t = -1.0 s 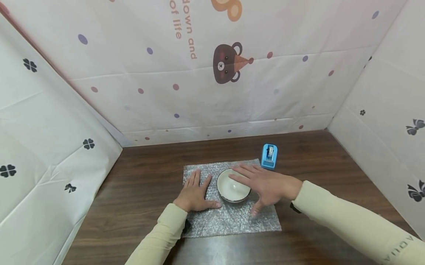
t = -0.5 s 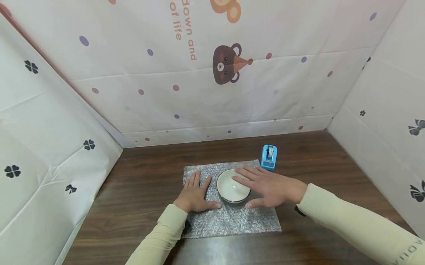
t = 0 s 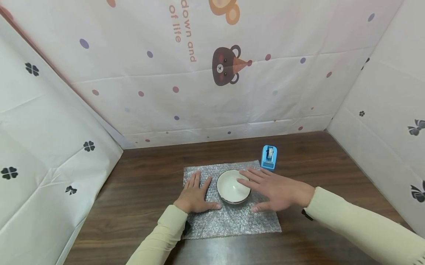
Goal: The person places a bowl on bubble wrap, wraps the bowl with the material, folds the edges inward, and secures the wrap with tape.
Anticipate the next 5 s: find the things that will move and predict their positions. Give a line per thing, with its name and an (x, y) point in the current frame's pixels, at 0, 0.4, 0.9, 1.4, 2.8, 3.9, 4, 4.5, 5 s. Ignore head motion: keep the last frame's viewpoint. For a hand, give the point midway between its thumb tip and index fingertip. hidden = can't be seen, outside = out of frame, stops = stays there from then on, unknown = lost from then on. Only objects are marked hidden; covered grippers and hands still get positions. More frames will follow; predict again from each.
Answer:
right hand: (246, 196) (253, 198) (261, 203) (265, 212) (266, 218) (260, 203) (258, 202) (255, 199) (254, 197)

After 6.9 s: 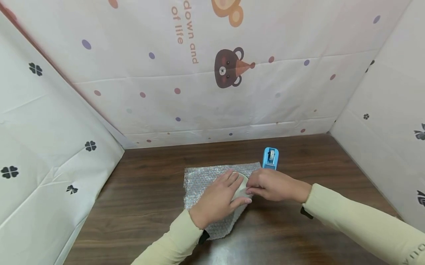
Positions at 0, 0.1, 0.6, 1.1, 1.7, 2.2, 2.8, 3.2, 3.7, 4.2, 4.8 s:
left hand: (248, 190) (249, 189) (246, 191) (237, 192) (233, 190) stops
right hand: (249, 195) (250, 194) (247, 196) (251, 192) (253, 186) (255, 182) (251, 172) (255, 165) (258, 167) (257, 167) (257, 164)

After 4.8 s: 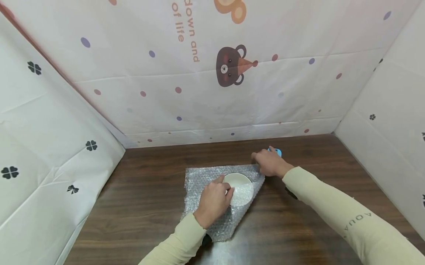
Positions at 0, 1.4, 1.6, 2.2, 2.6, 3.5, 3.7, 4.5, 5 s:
right hand: (259, 164) (254, 161) (252, 162) (246, 172) (239, 183) (235, 189) (234, 190) (251, 184) (256, 199)

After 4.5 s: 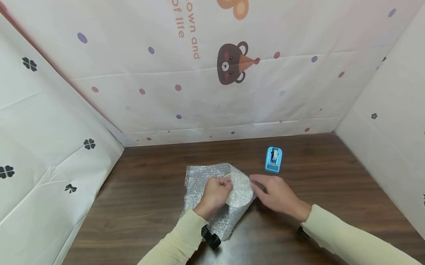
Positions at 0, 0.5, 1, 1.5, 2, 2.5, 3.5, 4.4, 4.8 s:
left hand: (235, 189) (234, 191) (234, 192) (234, 188) (199, 162) (189, 172) (198, 164) (209, 160) (210, 165)
right hand: (252, 183) (257, 199) (245, 196) (242, 201) unknown

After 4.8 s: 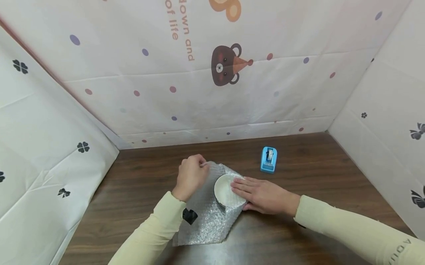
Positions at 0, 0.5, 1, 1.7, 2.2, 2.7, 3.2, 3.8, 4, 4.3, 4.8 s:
clear bubble wrap sheet: (212, 204) (211, 204) (218, 209) (214, 201) (213, 201) (213, 201) (222, 205) (223, 203) (223, 202) (223, 202) (219, 206)
left hand: (206, 166) (203, 163) (230, 176) (240, 191) (235, 187) (236, 186) (233, 190) (231, 199) (232, 199) (231, 189) (235, 185)

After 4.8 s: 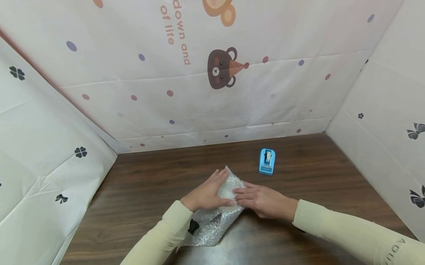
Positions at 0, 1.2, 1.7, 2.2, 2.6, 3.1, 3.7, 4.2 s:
clear bubble wrap sheet: (218, 208) (217, 208) (220, 205) (224, 200) (224, 198) (226, 197) (226, 196) (230, 191)
left hand: (233, 187) (194, 234) (199, 221) (214, 197) (224, 185) (228, 184) stops
right hand: (242, 206) (242, 206) (243, 206) (243, 206) (243, 206) (243, 207) (243, 209) (221, 227)

